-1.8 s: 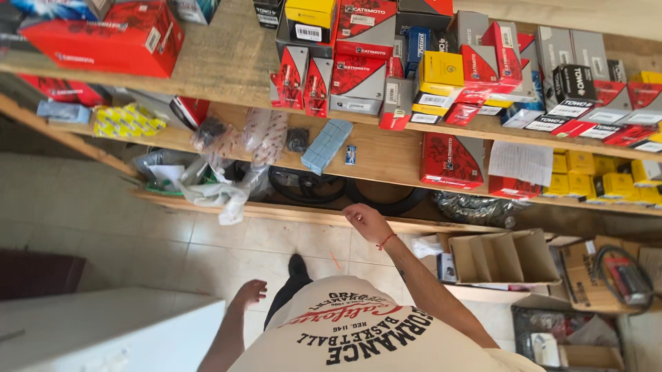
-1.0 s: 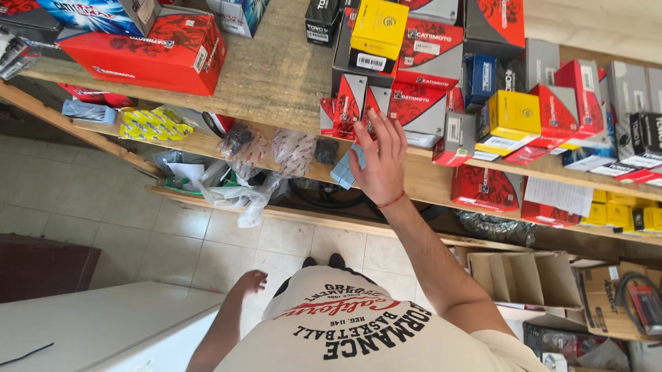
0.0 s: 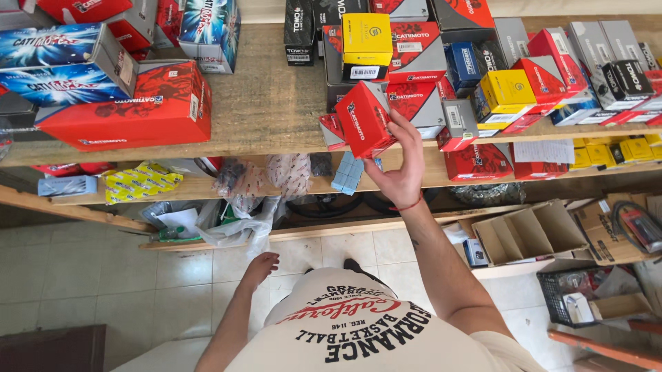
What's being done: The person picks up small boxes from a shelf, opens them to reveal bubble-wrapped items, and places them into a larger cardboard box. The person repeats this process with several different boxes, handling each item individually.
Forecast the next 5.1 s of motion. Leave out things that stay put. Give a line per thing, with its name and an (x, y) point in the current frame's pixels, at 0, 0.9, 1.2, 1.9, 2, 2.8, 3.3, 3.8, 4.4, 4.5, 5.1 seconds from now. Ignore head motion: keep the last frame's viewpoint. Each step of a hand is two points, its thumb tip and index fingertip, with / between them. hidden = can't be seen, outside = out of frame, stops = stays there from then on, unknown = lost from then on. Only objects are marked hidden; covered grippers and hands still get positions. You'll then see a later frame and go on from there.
small red and grey Catimoto box: (365, 119) (435, 210) (457, 233) (644, 364) outside outside outside outside outside outside outside
left hand: (278, 255)/(280, 254) (421, 242)/(427, 191) (430, 216)/(451, 213) (604, 328)/(621, 321) (641, 359)/outside outside outside outside outside outside outside
right hand: (363, 152)/(388, 124) (418, 235)/(426, 229) (446, 258)/(508, 257) outside outside outside outside outside outside outside outside

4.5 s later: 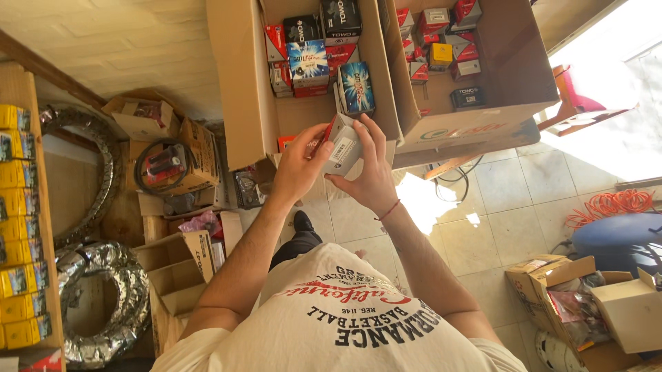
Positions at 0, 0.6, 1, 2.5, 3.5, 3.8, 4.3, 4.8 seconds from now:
small red and grey Catimoto box: (340, 144) (343, 85) (335, 76) (332, 64) (336, 64) (335, 62) (347, 68) (345, 67)
black round motorcycle part: hidden (342, 87) (333, 80) (331, 67) (335, 69) (331, 67) (308, 45) (301, 39)
left hand: (334, 146)/(331, 126) (314, 88)/(324, 80) (326, 103)/(317, 64) (302, 59)/(305, 42) (323, 72)/(326, 68) (314, 68)/(320, 62) (298, 56)/(306, 47) (289, 52)/(292, 42)
right hand: (325, 176)/(356, 120) (322, 117)/(372, 78) (336, 104)/(359, 55) (355, 69)/(347, 58) (346, 79)/(349, 59) (344, 77)/(347, 54) (364, 73)/(363, 61) (362, 75)/(363, 60)

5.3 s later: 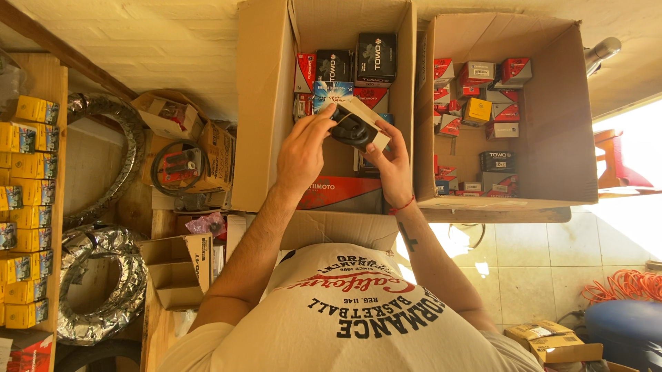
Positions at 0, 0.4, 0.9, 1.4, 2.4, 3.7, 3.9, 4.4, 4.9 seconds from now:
small red and grey Catimoto box: (359, 125) (357, 135) (360, 131) (347, 139) (357, 153) (328, 135) (319, 137) (316, 129) (308, 145)
black round motorcycle part: (349, 126) (350, 140) (357, 133) (352, 146) hidden hidden hidden hidden hidden
left hand: (327, 131)/(335, 126) (330, 132)/(340, 129) (299, 118)/(308, 117) (335, 146)/(336, 137) (339, 147)/(357, 134) (323, 138)/(298, 110) (313, 140)/(292, 124) (272, 109)/(273, 103) (272, 112)/(266, 90)
right hand: (370, 144)/(380, 122) (363, 152)/(375, 127) (374, 147)/(379, 125) (379, 140)/(366, 125) (362, 161)/(372, 124) (353, 151)/(359, 115) (345, 155)/(344, 124) (316, 134)/(323, 120) (306, 147)/(316, 146)

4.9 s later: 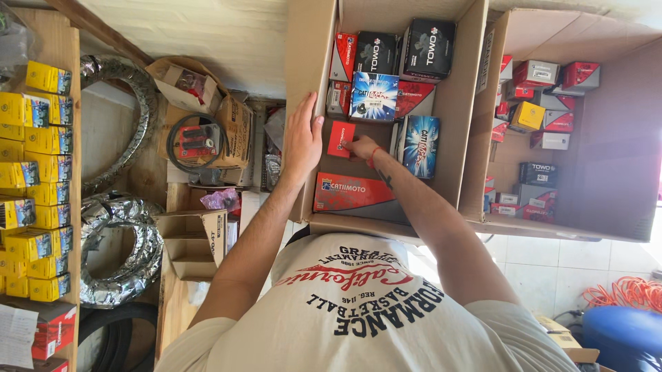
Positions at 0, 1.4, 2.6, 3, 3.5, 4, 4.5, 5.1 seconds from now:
left hand: (319, 118)/(315, 92) (317, 117)/(313, 92) (317, 117)/(313, 91) (316, 117)/(312, 91) (316, 117)/(313, 94) (318, 119)/(315, 95) (293, 145)/(298, 136) (340, 366)/(341, 357)
right hand: (340, 142)/(348, 139) (348, 132)/(353, 141) (334, 138)/(347, 140) (332, 141)/(342, 137) (332, 144)/(340, 151) (361, 174)/(355, 174) (418, 220)/(415, 218) (339, 321)/(334, 320)

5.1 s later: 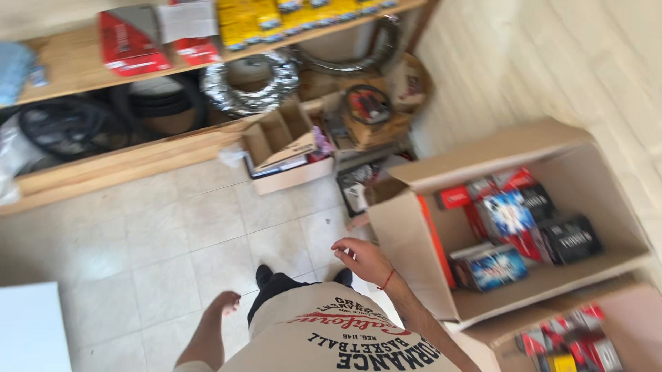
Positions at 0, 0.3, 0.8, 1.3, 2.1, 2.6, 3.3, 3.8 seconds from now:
left hand: (243, 298)/(249, 296) (208, 309)/(211, 312) (134, 243)/(144, 241) (105, 250)/(118, 248) outside outside outside outside
right hand: (338, 253)/(333, 250) (296, 256)/(297, 256) (289, 257)/(289, 258) (218, 158)/(221, 164) outside outside outside outside

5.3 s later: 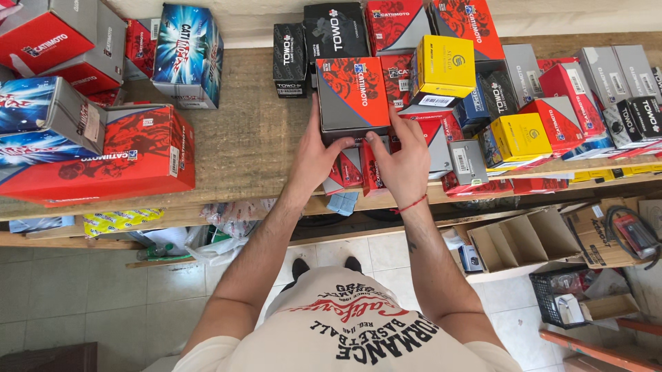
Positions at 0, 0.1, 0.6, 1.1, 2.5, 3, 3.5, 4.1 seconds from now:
large red and grey Catimoto box with blue stripe: (352, 97) (351, 96) (327, 86) (248, 140) (230, 127) stops
wide black Towo box: (335, 32) (335, 32) (335, 32) (335, 32) (335, 32) (328, 53) (340, 90) (335, 80)
left hand: (356, 141)/(315, 96) (353, 135)/(314, 94) (325, 136)/(279, 88) (257, 181)/(208, 149) (335, 91)/(342, 34) (339, 89)/(343, 57) (347, 146)/(345, 56) (348, 122)/(338, 50)
right hand: (371, 134)/(392, 109) (372, 134)/(388, 107) (353, 144)/(371, 105) (282, 192)/(291, 148) (393, 266)/(390, 262) (397, 237)/(392, 239) (399, 241)/(393, 242) (404, 251)/(398, 251)

